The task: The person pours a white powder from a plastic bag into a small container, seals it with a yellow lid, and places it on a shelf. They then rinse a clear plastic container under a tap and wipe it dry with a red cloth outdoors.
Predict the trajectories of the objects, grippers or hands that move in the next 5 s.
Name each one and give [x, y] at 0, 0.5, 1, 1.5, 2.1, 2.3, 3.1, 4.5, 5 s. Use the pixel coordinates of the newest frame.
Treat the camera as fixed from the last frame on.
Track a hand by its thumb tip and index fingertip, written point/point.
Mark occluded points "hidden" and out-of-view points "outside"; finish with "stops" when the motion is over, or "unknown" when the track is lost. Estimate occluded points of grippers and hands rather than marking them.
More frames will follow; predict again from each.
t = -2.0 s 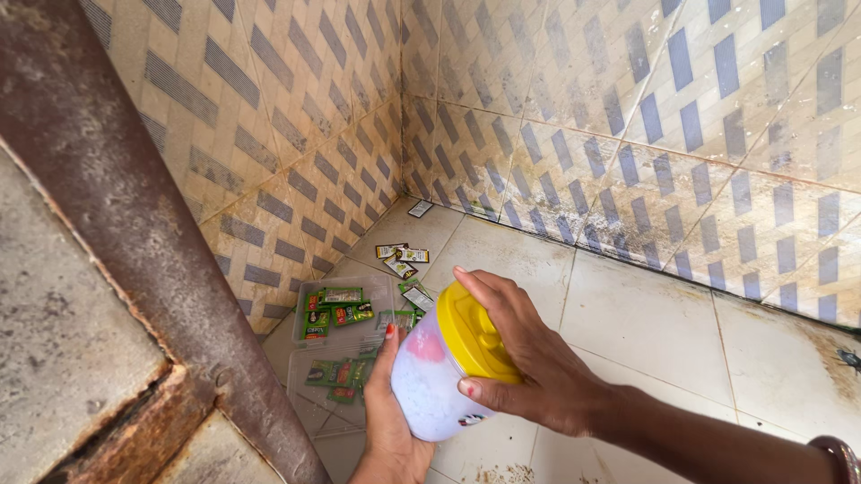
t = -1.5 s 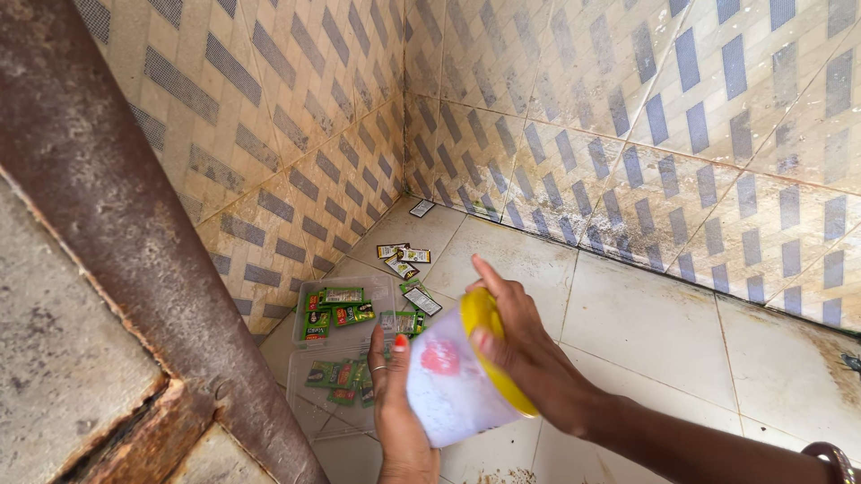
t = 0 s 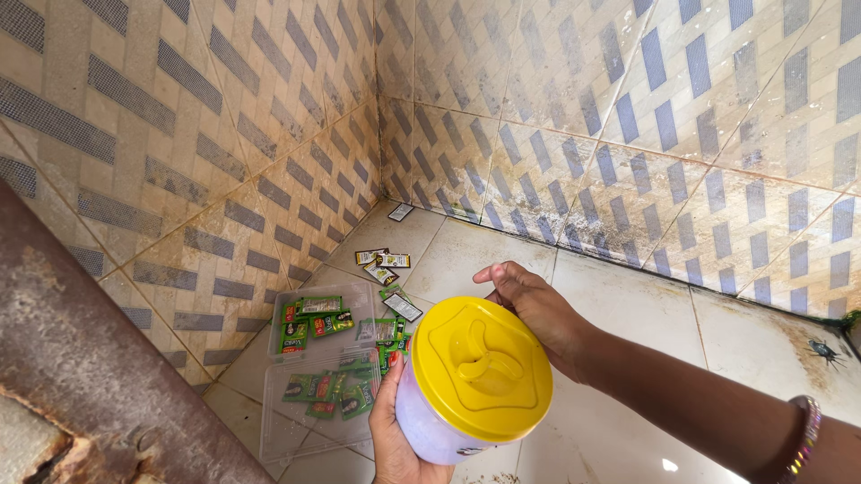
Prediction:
clear powder container with yellow lid: [471, 383] [467, 384] [460, 391] [483, 374] [624, 191] [673, 145] [807, 161] [805, 289] [766, 325]
left hand: [395, 359]/[430, 338] [396, 362]/[423, 342] [392, 363]/[424, 342] [413, 345]/[456, 326] [538, 184]/[594, 191] [573, 148]/[633, 152] [742, 140]/[668, 191] [784, 279]/[743, 294] [746, 320]/[724, 329]
right hand: [495, 267]/[474, 287] [465, 377]/[445, 290] [482, 430]/[443, 289] [510, 392]/[460, 277] [576, 240]/[644, 116] [611, 208]/[695, 82] [726, 192]/[786, 82] outside unknown

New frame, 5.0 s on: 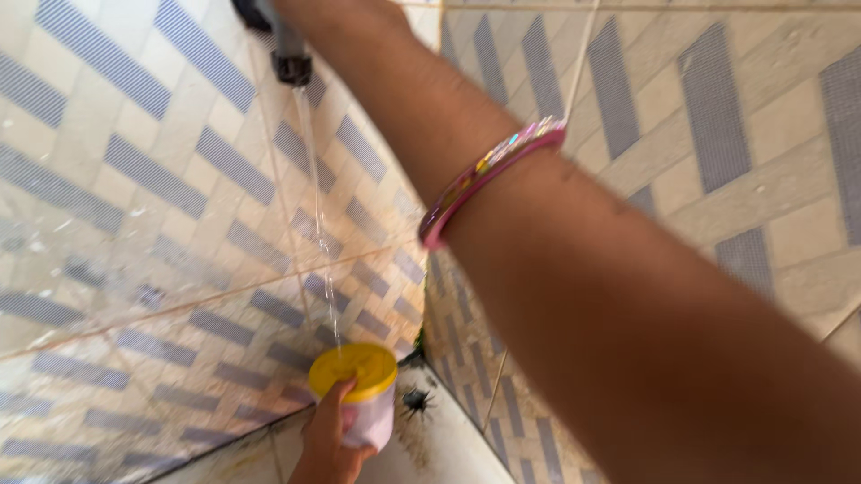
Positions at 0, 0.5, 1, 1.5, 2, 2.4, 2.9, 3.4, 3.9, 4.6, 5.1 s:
clear powder container with yellow lid: [357, 395] [365, 429] [365, 429] [365, 429] [365, 429] [365, 429] [365, 429] [365, 429] [365, 429] [362, 422] [318, 401]
left hand: [350, 380]/[349, 390] [334, 351]/[345, 355] [351, 270]/[378, 276] [376, 298]/[367, 316] [354, 257]/[351, 296] [367, 277]/[342, 289] [368, 266]/[355, 273] [357, 278]/[362, 285] [341, 255]/[356, 272] [374, 346]/[358, 335] [338, 392]/[306, 392]

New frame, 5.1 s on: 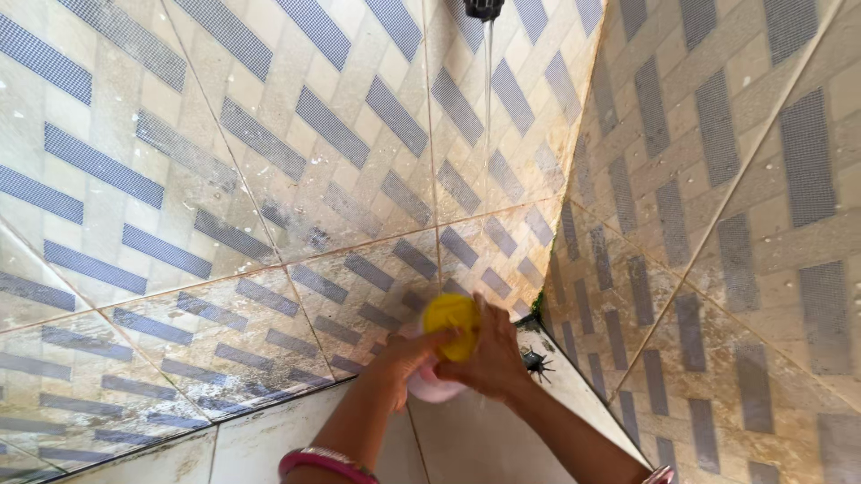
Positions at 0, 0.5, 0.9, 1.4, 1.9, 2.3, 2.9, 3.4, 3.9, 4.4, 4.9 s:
clear powder container with yellow lid: [443, 347] [457, 331] [455, 324] [428, 253] hidden hidden hidden hidden hidden hidden hidden
left hand: [458, 341]/[421, 337] [462, 306]/[383, 295] [457, 288]/[373, 289] [435, 208]/[354, 243] [319, 107]/[197, 171] outside unknown
right hand: [442, 376]/[485, 295] [492, 274]/[486, 249] [454, 217]/[455, 230] outside outside outside unknown

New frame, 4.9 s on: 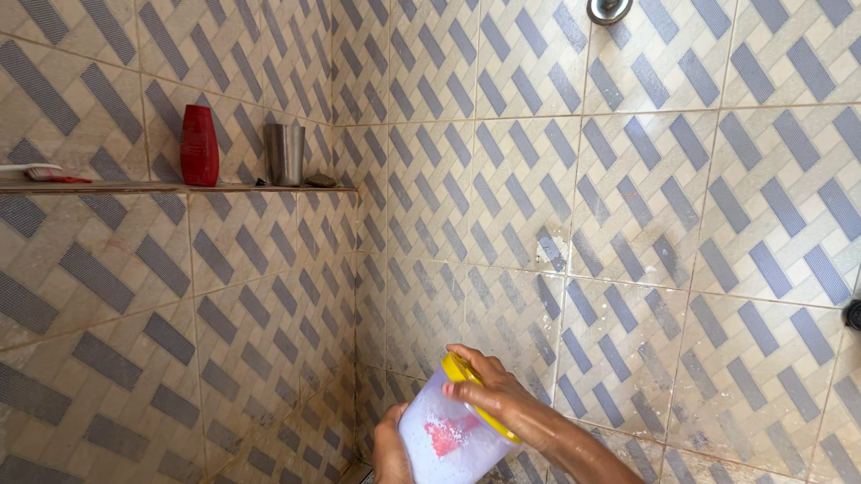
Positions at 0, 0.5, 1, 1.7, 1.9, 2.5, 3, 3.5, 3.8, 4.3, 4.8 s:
clear powder container with yellow lid: [455, 425] [466, 441] [459, 440] [459, 427] [453, 427] [425, 404] [434, 415] [457, 411] [447, 403] [474, 397] [475, 404]
left hand: [402, 403]/[432, 400] [433, 386]/[439, 419] [466, 408]/[405, 404] [481, 419]/[405, 394] [478, 418]/[404, 392] [413, 366]/[414, 386] [422, 375]/[423, 402] [438, 364]/[427, 401] [418, 350]/[420, 393] [380, 422]/[376, 414] [405, 365]/[398, 378]
right hand: [451, 389]/[454, 350] [454, 446]/[458, 345] [463, 474]/[475, 376] [471, 479]/[484, 414] [468, 475]/[473, 435] outside/[541, 476] [507, 433]/[517, 420] [502, 370]/[468, 398] [490, 358]/[479, 387] [510, 361]/[510, 385] [514, 363]/[511, 388]

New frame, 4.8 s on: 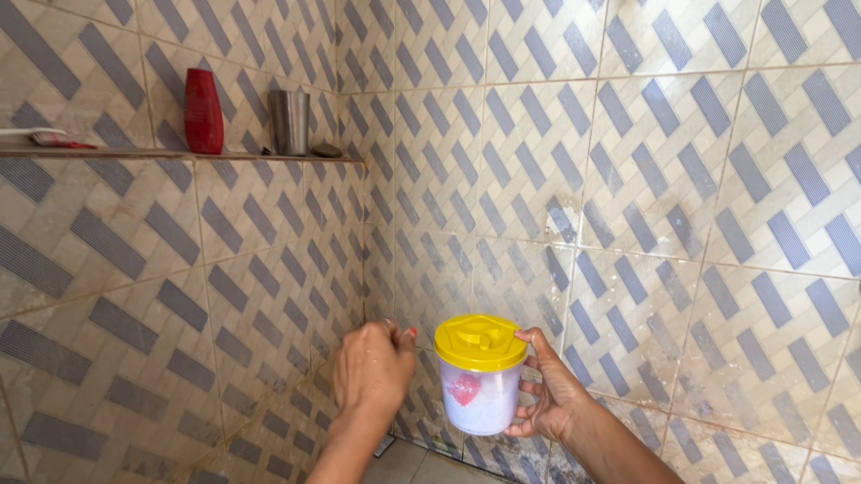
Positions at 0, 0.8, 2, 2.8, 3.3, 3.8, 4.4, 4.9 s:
clear powder container with yellow lid: [480, 374] [512, 308] [527, 147] [693, 114] outside hidden hidden hidden
left hand: [406, 337]/[400, 351] [485, 273]/[486, 286] [496, 83]/[513, 127] [670, 36]/[644, 131] outside unknown
right hand: [519, 333]/[517, 358] [575, 288]/[560, 292] [573, 82]/[557, 154] [832, 11]/[738, 103] unknown

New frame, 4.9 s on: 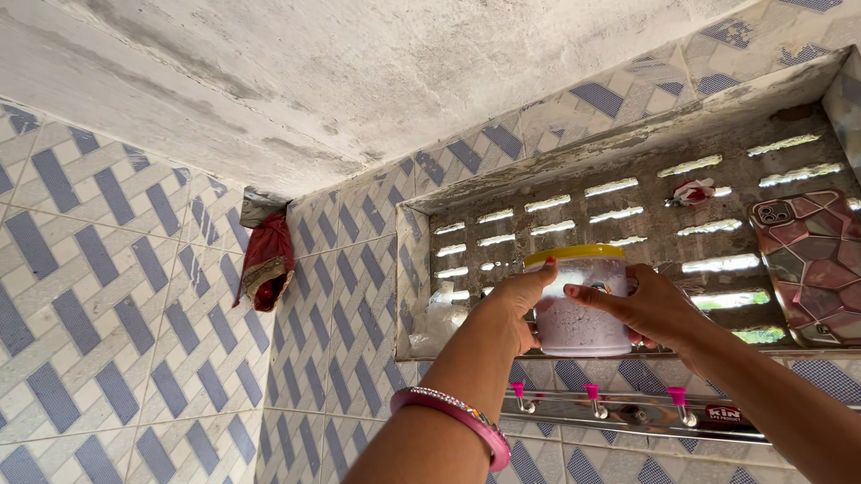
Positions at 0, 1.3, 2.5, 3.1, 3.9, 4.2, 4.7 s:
clear powder container with yellow lid: [581, 301] [612, 308] stops
small white printed packet: hidden hidden [459, 303] [385, 332] [368, 333] [372, 331] [377, 335]
crumpled clear plastic bag: [441, 320] [441, 320] [441, 320] [441, 320] [430, 333] [451, 335] [429, 325]
left hand: [557, 258]/[540, 277] [493, 354]/[486, 334] [426, 298]/[427, 291] [369, 315]/[359, 309] [357, 312]/[347, 308] [361, 313]/[350, 305] [367, 318]/[356, 311]
right hand: [574, 293]/[611, 298] [527, 335]/[513, 309] [530, 339]/[509, 326] [476, 355]/[461, 336] [460, 367]/[470, 344] [476, 333]/[490, 331] [471, 307]/[482, 306]

